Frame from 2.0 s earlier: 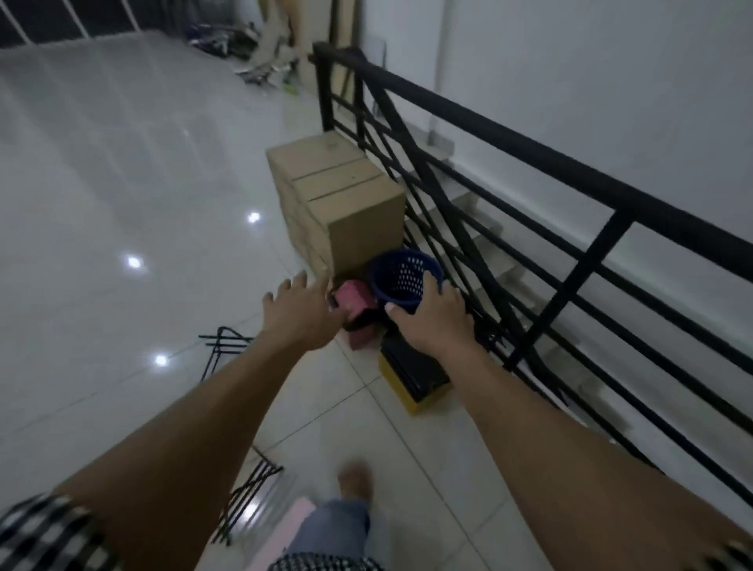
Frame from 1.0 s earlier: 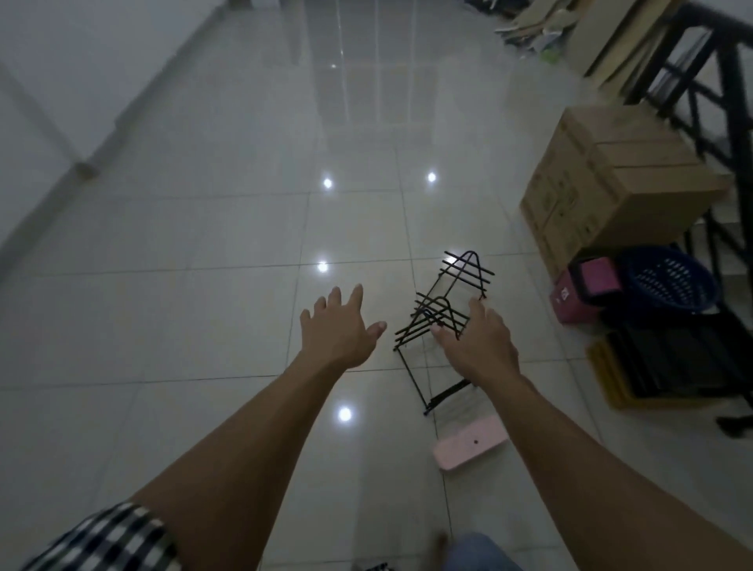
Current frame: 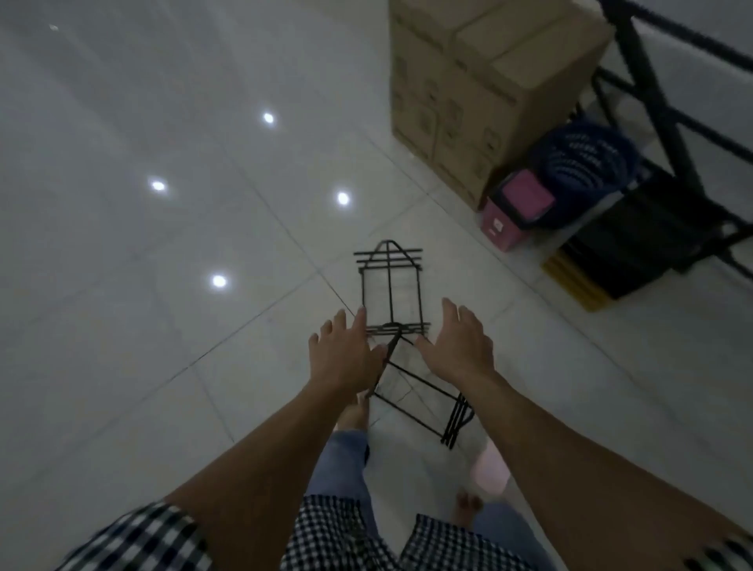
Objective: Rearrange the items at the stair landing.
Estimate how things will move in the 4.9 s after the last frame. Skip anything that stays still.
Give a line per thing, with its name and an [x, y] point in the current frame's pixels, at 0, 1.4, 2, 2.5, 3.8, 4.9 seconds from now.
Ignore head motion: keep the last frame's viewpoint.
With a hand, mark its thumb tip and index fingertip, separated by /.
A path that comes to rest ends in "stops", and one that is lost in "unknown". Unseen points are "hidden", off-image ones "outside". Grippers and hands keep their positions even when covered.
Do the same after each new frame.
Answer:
black metal wire rack: [418, 394] [441, 394] [544, 441] [633, 450] [703, 324] [682, 297]
left hand: [387, 339]/[359, 300] [413, 373]/[423, 371] [561, 396]/[590, 377] [636, 462]/[641, 431] [682, 339]/[685, 336] [671, 316]/[670, 310]
right hand: [415, 332]/[448, 298] [476, 398]/[483, 418] [621, 465]/[621, 487] [690, 483]/[670, 483] [736, 320]/[725, 320] [712, 294]/[710, 300]

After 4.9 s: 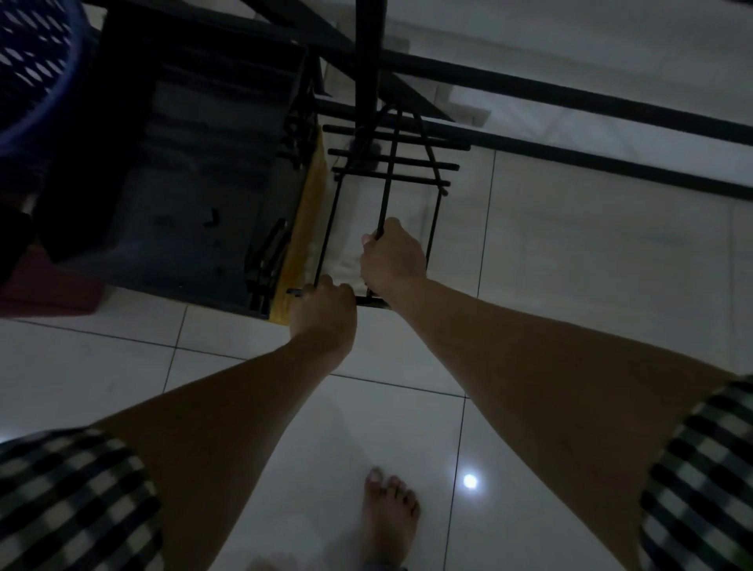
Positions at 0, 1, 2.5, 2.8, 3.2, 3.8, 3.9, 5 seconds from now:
black metal wire rack: [381, 212] [387, 229] stops
left hand: [340, 308]/[338, 291] outside outside unknown
right hand: [367, 233]/[376, 239] outside outside unknown

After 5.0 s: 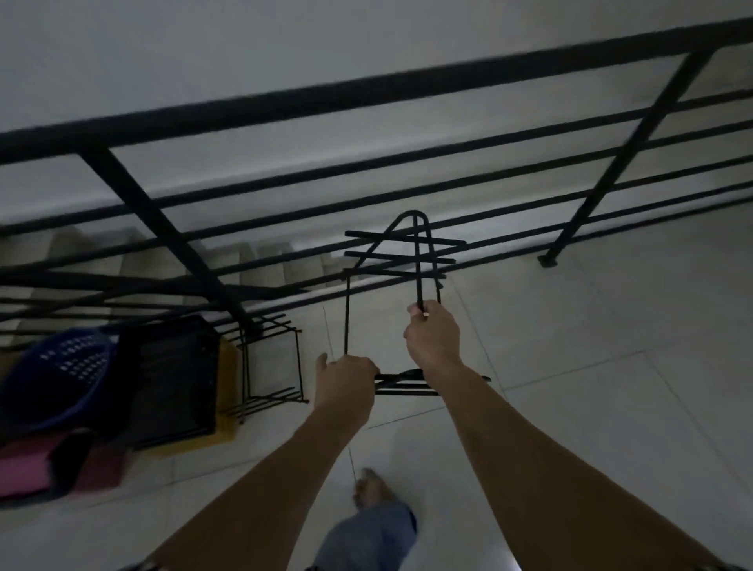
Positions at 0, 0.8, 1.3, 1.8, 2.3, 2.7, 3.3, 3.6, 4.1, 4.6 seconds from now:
black metal wire rack: [398, 312] [350, 339] [337, 342] [334, 338] [346, 339] stops
pink oblong plastic box: outside outside outside outside outside outside outside outside outside [50, 490]
left hand: [351, 388]/[367, 384] [327, 383]/[330, 381] [315, 385]/[317, 384] [328, 393]/[311, 370] [278, 506]/[247, 515] outside outside outside outside [48, 495]/[37, 514]
right hand: [416, 306]/[406, 310] [347, 343]/[346, 346] [331, 351]/[331, 351] [328, 357]/[335, 342] [276, 499]/[267, 465] outside outside outside outside [83, 520]/[117, 451]

